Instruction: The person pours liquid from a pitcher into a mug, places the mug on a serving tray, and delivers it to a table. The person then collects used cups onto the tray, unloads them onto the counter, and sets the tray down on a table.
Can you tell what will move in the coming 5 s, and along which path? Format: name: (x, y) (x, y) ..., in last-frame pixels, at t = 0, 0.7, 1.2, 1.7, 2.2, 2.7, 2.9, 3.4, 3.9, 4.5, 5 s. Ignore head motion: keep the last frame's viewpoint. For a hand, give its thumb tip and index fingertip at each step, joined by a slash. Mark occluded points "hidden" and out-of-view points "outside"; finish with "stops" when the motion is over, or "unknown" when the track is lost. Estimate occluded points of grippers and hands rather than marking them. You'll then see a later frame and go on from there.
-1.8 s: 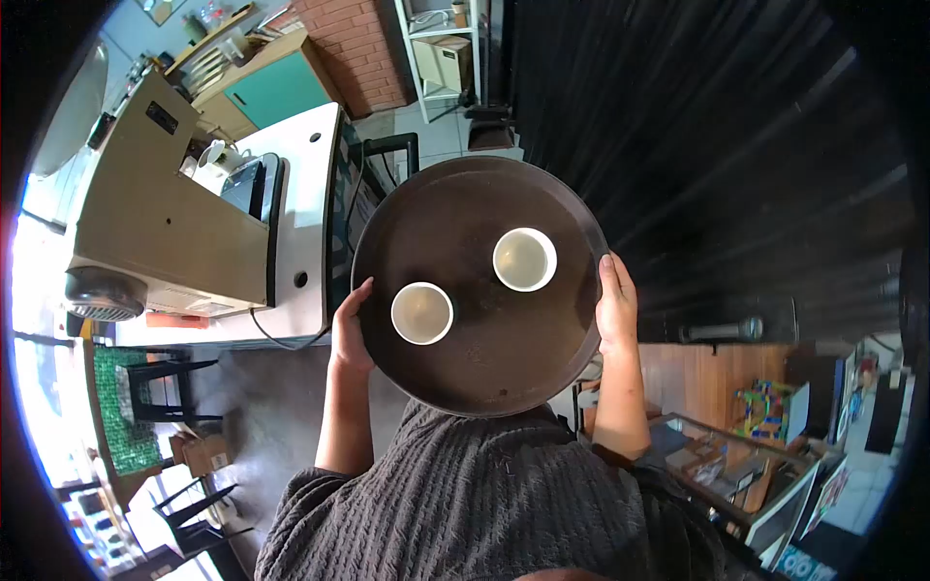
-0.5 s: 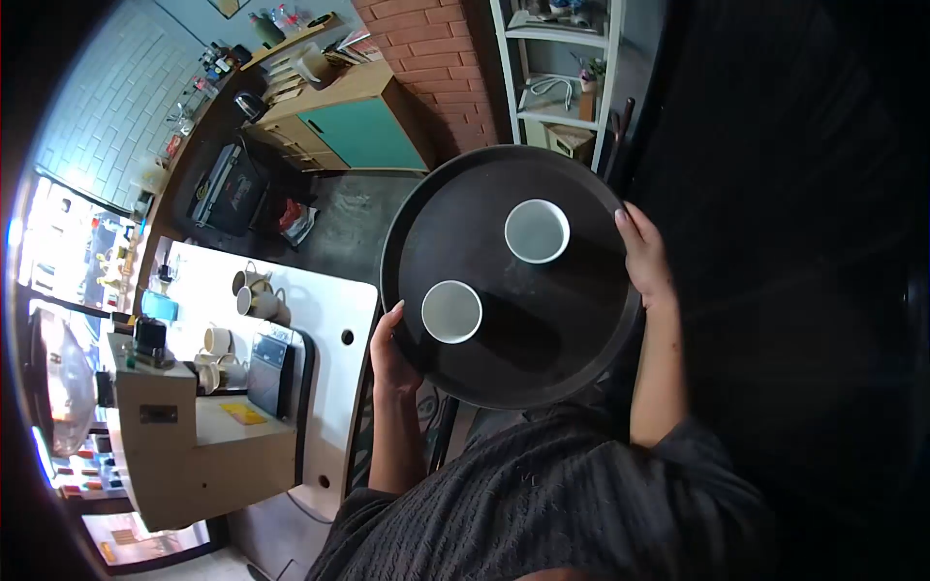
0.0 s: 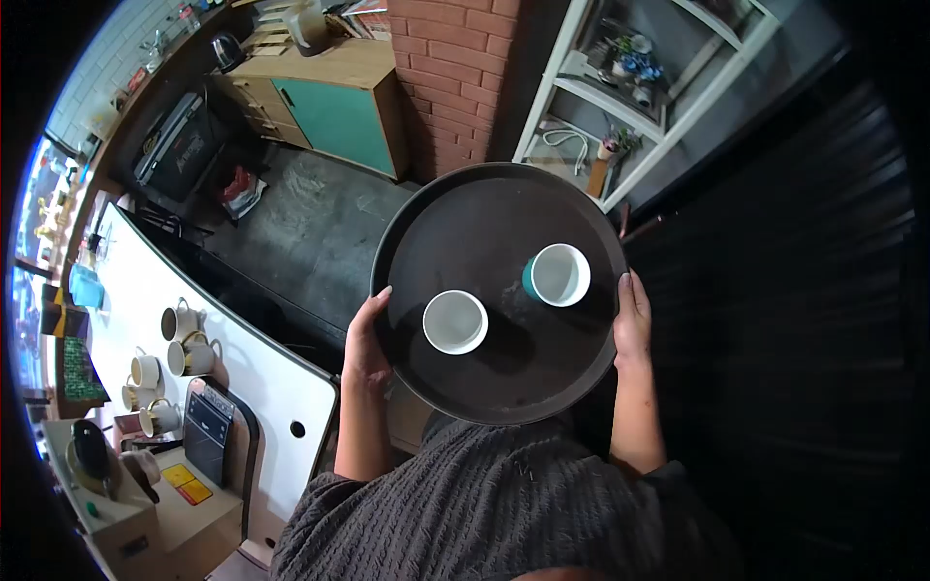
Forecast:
round dark brown serving tray: (500, 293) (389, 164) (345, 89) (253, 87) (162, 181) (144, 256) (143, 265) (137, 286) (141, 295) stops
teal cup with white interior: (455, 322) (355, 187) (314, 112) (236, 111) (165, 201) (154, 269) (152, 276) (144, 302) (133, 301) (156, 364) (175, 388)
teal cup with white interior: (557, 276) (416, 120) (362, 55) (263, 58) (159, 154) (131, 248) (128, 261) (121, 283) stops
left hand: (383, 291)/(399, 284) (305, 207)/(301, 200) (280, 112)/(274, 115) (203, 120)/(201, 124) (142, 209)/(141, 225) (145, 271)/(155, 288) (140, 272)/(150, 290) (133, 291)/(139, 304) (127, 275)/(115, 305) (137, 341)/(138, 366) (155, 365)/(160, 390)
right hand: (627, 275)/(613, 261) (483, 112)/(470, 118) (415, 44)/(409, 54) (302, 37)/(299, 45) (173, 125)/(172, 136) (123, 222)/(126, 232) (121, 239)/(125, 247) (120, 261)/(119, 263) (118, 266)/(100, 272) (116, 278)/(105, 287) (115, 278)/(105, 285)

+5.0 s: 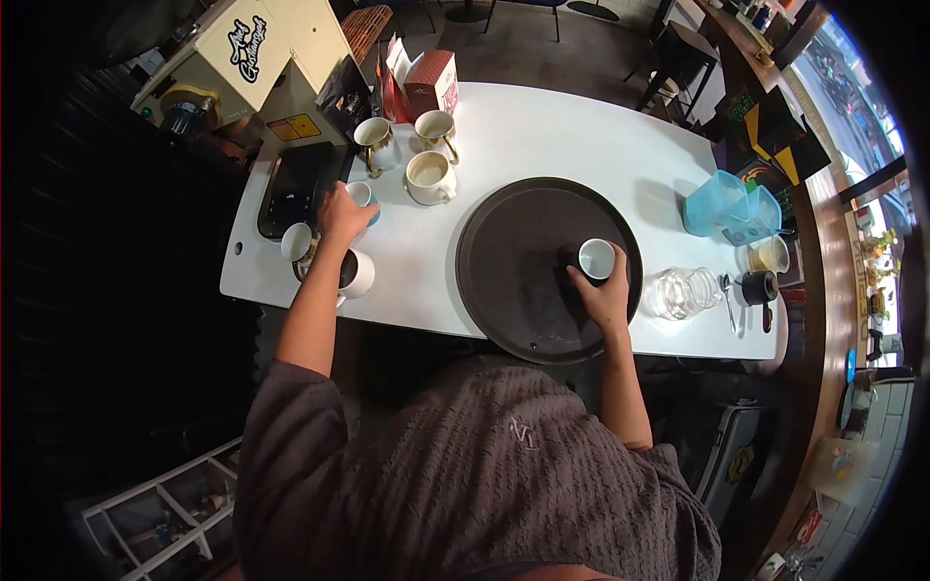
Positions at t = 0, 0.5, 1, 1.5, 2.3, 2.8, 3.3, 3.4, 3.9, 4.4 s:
round dark brown serving tray: (548, 270) (548, 270) (548, 270) (548, 270) (548, 270) (544, 278) (429, 403) (404, 450) (407, 576) (412, 579)
teal cup with white interior: (596, 260) (577, 254) (425, 230) (391, 220) (384, 217) stops
left hand: (375, 207)/(345, 189) (361, 207)/(321, 179) (288, 285)/(279, 271) (264, 329)/(259, 322) (439, 292)/(435, 281) (488, 307)/(453, 284) (430, 521)/(379, 516) (424, 557)/(382, 558) outside outside
right hand: (573, 270)/(608, 243) (552, 261)/(589, 237) (412, 249)/(426, 208) (372, 241)/(391, 199) (597, 271)/(634, 252) (618, 288)/(652, 268) (522, 374)/(531, 336) (473, 422)/(474, 385) (372, 574)/(352, 562) outside

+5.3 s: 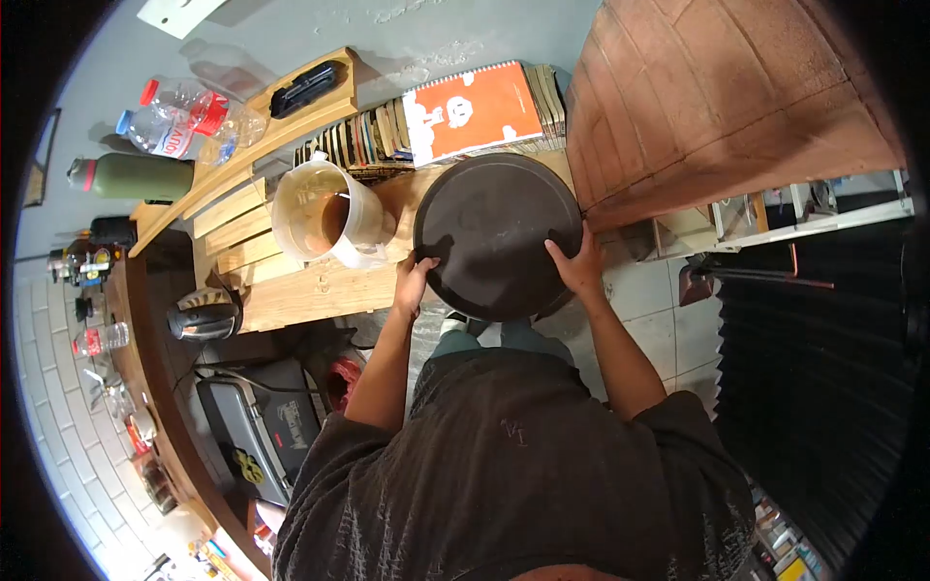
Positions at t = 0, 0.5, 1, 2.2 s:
left hand: (433, 259)/(435, 249) (412, 307)/(418, 292) (433, 334)/(420, 340) (586, 464)/(579, 461)
right hand: (551, 242)/(587, 220) (560, 268)/(575, 259) (580, 381)/(578, 383) (635, 503)/(637, 495)

